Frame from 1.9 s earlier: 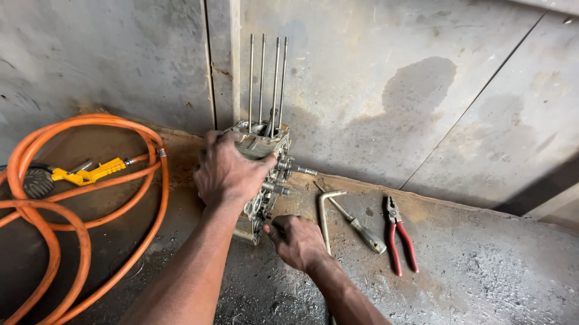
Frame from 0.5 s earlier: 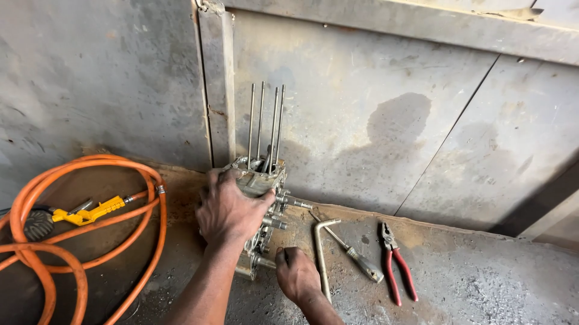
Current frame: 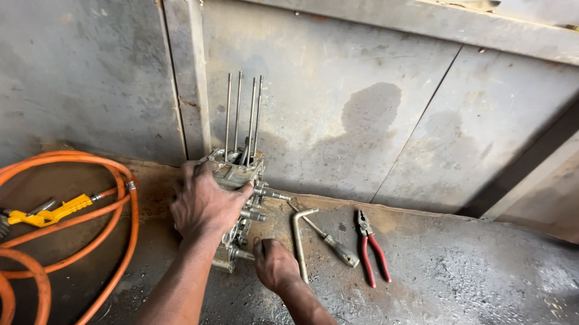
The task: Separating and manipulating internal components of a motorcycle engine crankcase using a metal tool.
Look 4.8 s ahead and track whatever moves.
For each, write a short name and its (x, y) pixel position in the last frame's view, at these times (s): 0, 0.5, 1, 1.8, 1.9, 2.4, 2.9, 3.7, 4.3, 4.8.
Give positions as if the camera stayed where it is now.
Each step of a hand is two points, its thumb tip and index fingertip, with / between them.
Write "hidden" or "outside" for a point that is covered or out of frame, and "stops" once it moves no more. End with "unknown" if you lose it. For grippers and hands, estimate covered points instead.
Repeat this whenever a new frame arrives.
metal engine crankcase with four long studs: (233, 204) (230, 205) (231, 204) (229, 196) (229, 198) (235, 200) (233, 213) (220, 210) (197, 218) (201, 215)
left hand: (254, 183)/(214, 165) (246, 181)/(205, 167) (246, 180)/(206, 165) (254, 186)/(211, 165) (257, 186)/(214, 164) (255, 172)/(223, 161) (269, 120)/(258, 113) (189, 119)/(183, 127) (181, 148)/(142, 144) (174, 156)/(146, 150)
right hand: (255, 238)/(254, 260) (244, 253)/(249, 268) (240, 254)/(245, 266) (231, 135)/(238, 136) (241, 139)/(241, 136) (253, 149)/(258, 142) (249, 166)/(268, 148) (227, 214)/(235, 162) (210, 191)/(227, 175) (211, 180)/(225, 167)

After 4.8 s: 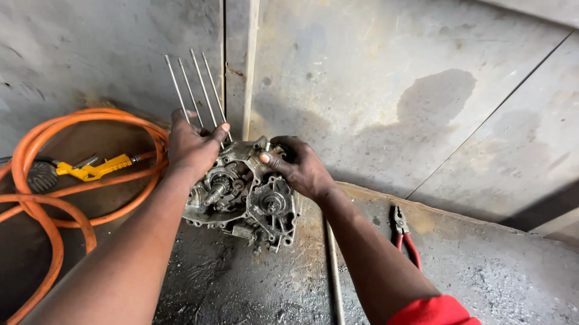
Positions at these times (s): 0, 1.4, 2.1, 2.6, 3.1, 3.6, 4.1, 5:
metal engine crankcase with four long studs: (242, 191) (241, 175) (243, 178) (244, 175) (242, 171) (243, 175) (243, 174) (244, 180)
left hand: (220, 126)/(192, 117) (210, 118)/(178, 117) (213, 116)/(180, 120) (210, 114)/(183, 118) (209, 112)/(182, 117) (210, 113)/(183, 118) stops
right hand: (259, 158)/(271, 144) (258, 184)/(289, 138) (277, 192)/(286, 167) (279, 224)/(283, 224) (258, 222)/(265, 217) (260, 222)/(269, 225) (260, 222)/(267, 231) (268, 218)/(265, 228)

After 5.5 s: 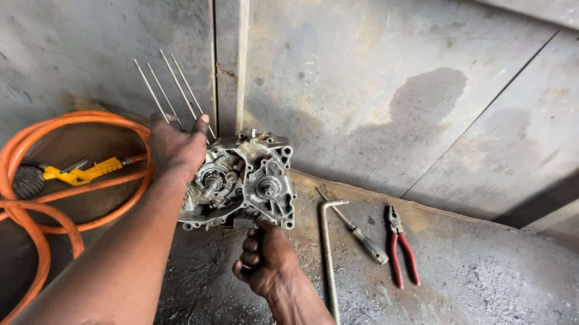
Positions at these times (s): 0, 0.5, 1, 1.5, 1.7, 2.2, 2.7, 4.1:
right hand: (261, 222)/(258, 233) (263, 231)/(271, 253) (262, 217)/(261, 245) (269, 219)/(252, 239) (260, 223)/(260, 222) (263, 219)/(259, 232) (265, 219)/(263, 244) (255, 226)/(269, 240)

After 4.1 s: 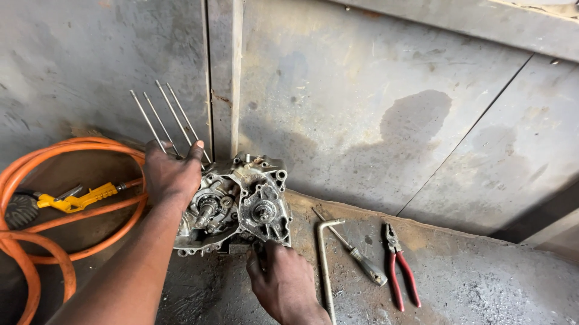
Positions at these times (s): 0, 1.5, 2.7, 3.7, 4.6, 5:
left hand: (200, 143)/(172, 148) (198, 142)/(172, 147) (200, 144)/(174, 148) (201, 144)/(174, 149) (204, 151)/(176, 157) (200, 161)/(172, 168)
right hand: (248, 252)/(262, 266) (254, 251)/(266, 255) (253, 259)/(257, 253) (249, 261)/(260, 260) (254, 273)/(263, 265) (254, 262)/(260, 271)

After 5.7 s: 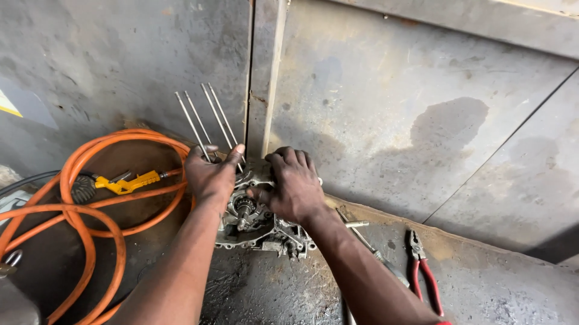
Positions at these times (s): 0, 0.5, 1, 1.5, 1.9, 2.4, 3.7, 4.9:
left hand: (241, 148)/(219, 151) (238, 156)/(217, 166) (240, 234)/(224, 215) (249, 222)/(255, 213) (248, 218)/(262, 230) (250, 215)/(262, 236) (180, 236)/(176, 225) (232, 169)/(222, 155)
right hand: (251, 195)/(269, 163) (258, 201)/(262, 157) (255, 194)/(258, 156) (260, 191)/(259, 158) (264, 191)/(261, 157) (261, 190)/(257, 158) (263, 192)/(265, 170) (263, 192)/(261, 168)

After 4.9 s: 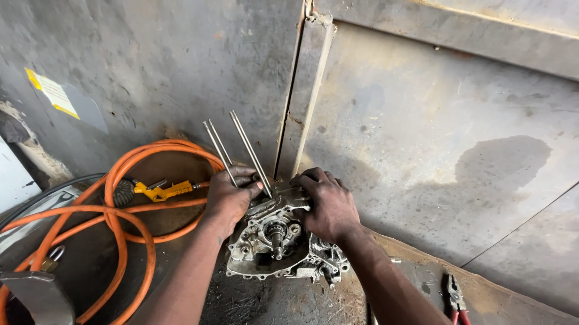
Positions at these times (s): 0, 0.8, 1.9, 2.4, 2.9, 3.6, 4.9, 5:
left hand: (264, 186)/(255, 171) (257, 179)/(257, 171) (253, 181)/(246, 179) (253, 176)/(247, 169) (249, 178)/(250, 170) (248, 178)/(252, 172) (245, 180)/(251, 180) (246, 179)/(252, 180)
right hand: (293, 213)/(294, 189) (296, 214)/(295, 189) (297, 212)/(296, 186) (299, 214)/(294, 187) (275, 230)/(254, 256) (272, 237)/(275, 249) (281, 232)/(264, 238) (273, 236)/(276, 244)

